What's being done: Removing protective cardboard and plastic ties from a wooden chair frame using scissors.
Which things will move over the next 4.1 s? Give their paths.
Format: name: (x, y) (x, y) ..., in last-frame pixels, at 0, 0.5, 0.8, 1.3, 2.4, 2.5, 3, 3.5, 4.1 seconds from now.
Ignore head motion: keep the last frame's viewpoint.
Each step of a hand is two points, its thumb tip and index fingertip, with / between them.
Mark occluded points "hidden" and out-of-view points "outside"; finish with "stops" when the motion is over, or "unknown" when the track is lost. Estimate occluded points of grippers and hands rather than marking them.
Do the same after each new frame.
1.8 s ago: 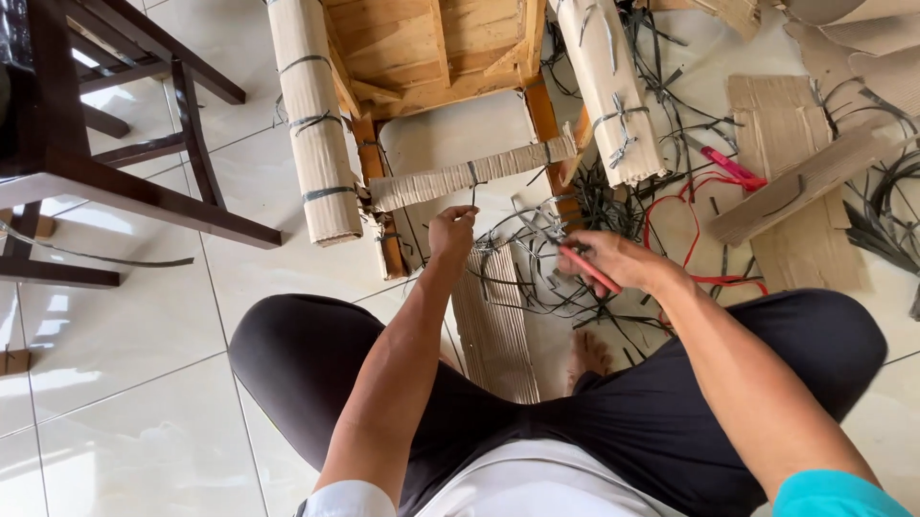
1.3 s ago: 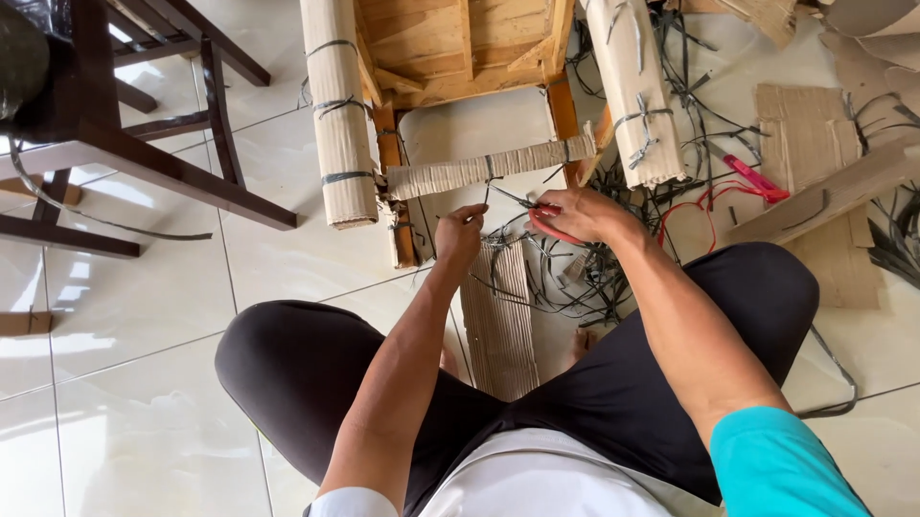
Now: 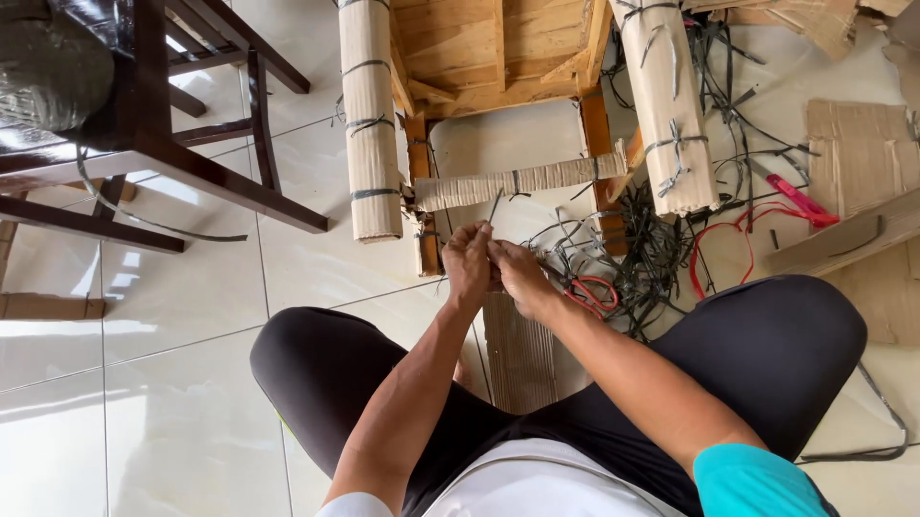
gray plastic tie strip: (493, 214) (520, 222) (517, 226) (486, 256) (448, 206) (449, 205) (455, 200) (455, 195) (464, 196)
left hand: (488, 225)/(491, 227) (462, 222)/(451, 203) (460, 224)/(447, 210) (474, 195)/(456, 192) (441, 195)/(446, 205) (440, 197)/(448, 207) (455, 211)/(463, 221) (455, 216)/(460, 223) (455, 218)/(450, 213)
right hand: (489, 241)/(479, 250) (531, 229)/(519, 247) (527, 232)/(515, 251) (493, 274)/(490, 288) (456, 214)/(454, 226) (456, 213)/(455, 228) (461, 250)/(459, 246) (457, 202)/(459, 210) (468, 211)/(462, 207)

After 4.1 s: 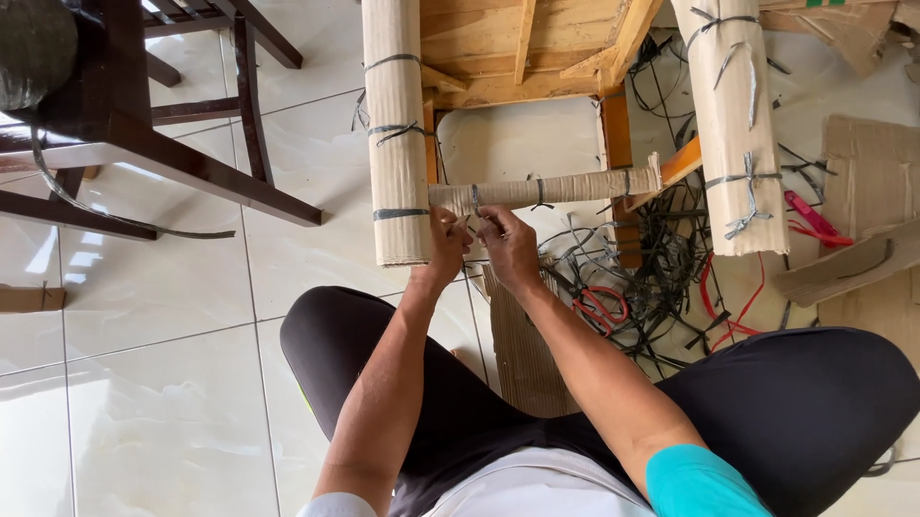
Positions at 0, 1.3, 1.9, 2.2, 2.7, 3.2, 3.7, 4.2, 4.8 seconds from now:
left hand: (461, 223)/(456, 216) (463, 221)/(469, 227) (466, 220)/(469, 226) (467, 217)/(469, 223) (451, 195)/(456, 198) (451, 189)/(455, 192) (458, 196)/(469, 212) (458, 190)/(471, 208) (477, 192)/(483, 204)

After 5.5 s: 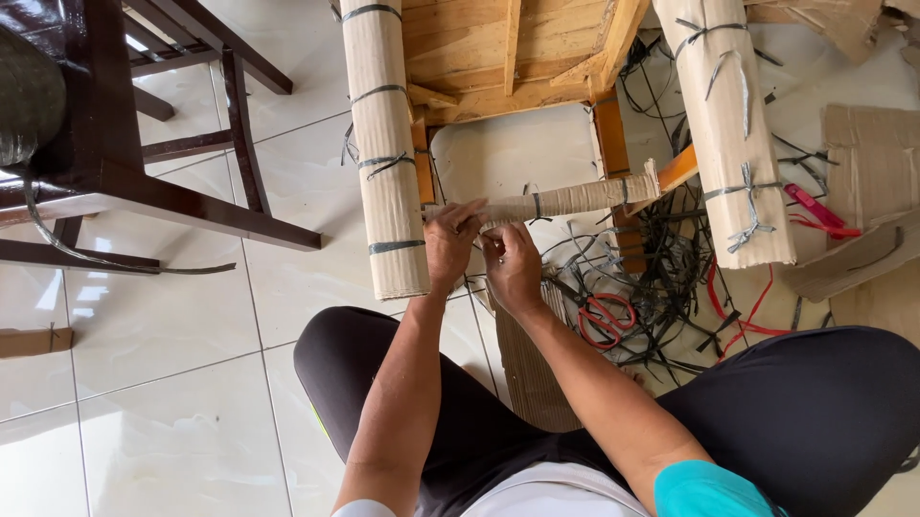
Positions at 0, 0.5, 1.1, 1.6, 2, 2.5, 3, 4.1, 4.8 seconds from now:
gray plastic tie strip: (482, 223) (480, 225) (465, 220) (462, 217) (467, 217) (469, 222) (467, 224) (478, 241) (465, 226)
left hand: (481, 217)/(482, 200) (471, 221)/(481, 204) (470, 229)/(450, 191) (464, 237)/(435, 189) (467, 248)/(439, 202) (475, 240)/(469, 232) (474, 236)/(476, 244) (450, 222)/(459, 222) (461, 232)/(463, 233)
right hand: (483, 237)/(487, 238) (485, 237)/(487, 238) (479, 223)/(486, 225) (475, 233)/(472, 224) (480, 230)/(474, 225) (485, 230)/(480, 228) (481, 232)/(478, 229) (515, 269)/(512, 272) (578, 305)/(588, 292)

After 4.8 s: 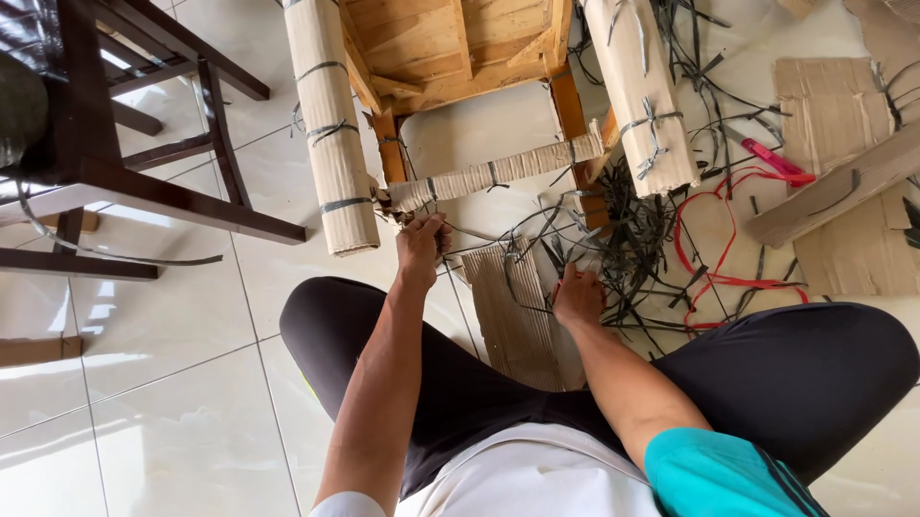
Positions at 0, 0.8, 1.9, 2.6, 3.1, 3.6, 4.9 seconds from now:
red-handled scissors: (572, 287) (509, 263) (474, 234) (574, 306) (580, 291) stops
tangled pile of dark plastic ties: (621, 244) (621, 244) (621, 244) (621, 244) (621, 244) (623, 238) (707, 262)
left hand: (439, 217)/(441, 218) (437, 225)/(442, 226) (451, 239)/(455, 238) (403, 231)/(392, 227) (339, 227)/(356, 212) (336, 186)/(293, 169) (361, 196)/(277, 168)
right hand: (563, 284)/(572, 271) (507, 268)/(511, 252) (486, 242)/(491, 231) (570, 285)/(568, 278) (673, 172)/(670, 164) (567, 230)/(557, 207) (585, 283)/(585, 273)

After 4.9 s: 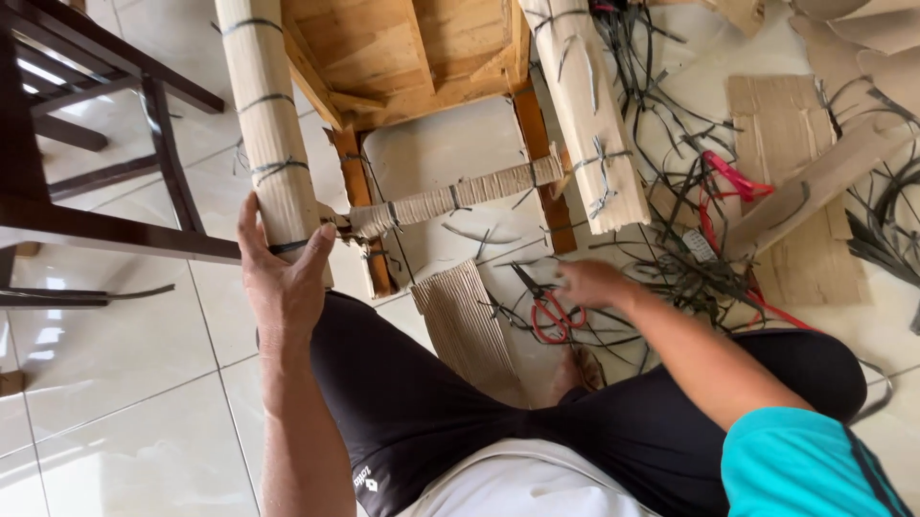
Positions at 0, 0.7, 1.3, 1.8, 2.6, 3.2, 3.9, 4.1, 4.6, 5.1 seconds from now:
red-handled scissors: (548, 307) (570, 312) (674, 307) stops
left hand: (338, 218)/(250, 191) (341, 213)/(259, 188) (332, 195)/(273, 178) (310, 124)/(276, 105) (317, 118)/(272, 110) (316, 132)/(267, 133) (326, 127)/(286, 120) (330, 130)/(282, 129) (323, 145)/(291, 132) (329, 129)/(286, 122)
right hand: (565, 290)/(564, 280) (565, 303)/(556, 290) (633, 209)/(636, 211) outside outside (542, 47)/outside (537, 33)/outside (539, 48)/outside (538, 57)/outside (534, 33)/outside

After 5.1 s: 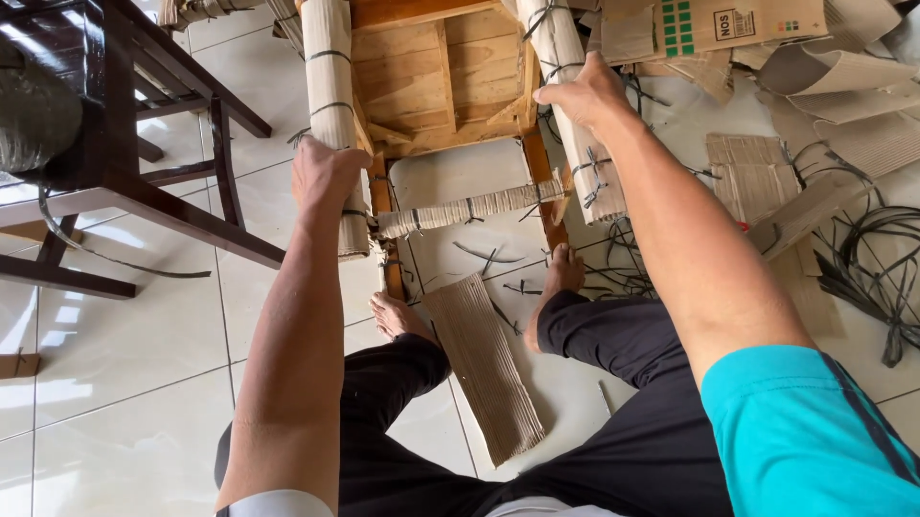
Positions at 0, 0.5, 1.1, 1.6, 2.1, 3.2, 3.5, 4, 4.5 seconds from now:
orange-brown wooden chair with cardboard-wrapped legs: (453, 139) (448, 127) (438, 74) (431, 114) (410, 129) (427, 145) (413, 172) (393, 193) (377, 184)
left hand: (363, 161)/(326, 152) (365, 164)/(330, 156) (358, 238)/(321, 214) (365, 261)/(328, 259) (358, 259)/(314, 260) (333, 220)/(279, 216) (322, 215)/(280, 225) (324, 224)/(289, 229) (321, 259)/(294, 256)
right hand: (543, 100)/(573, 77) (552, 102)/(572, 86) (551, 191)/(592, 145) (531, 266)/(570, 241) (499, 292)/(534, 268) (472, 325)/(493, 305) (472, 335)/(491, 315) (461, 332)/(481, 309) (487, 325)/(488, 286)

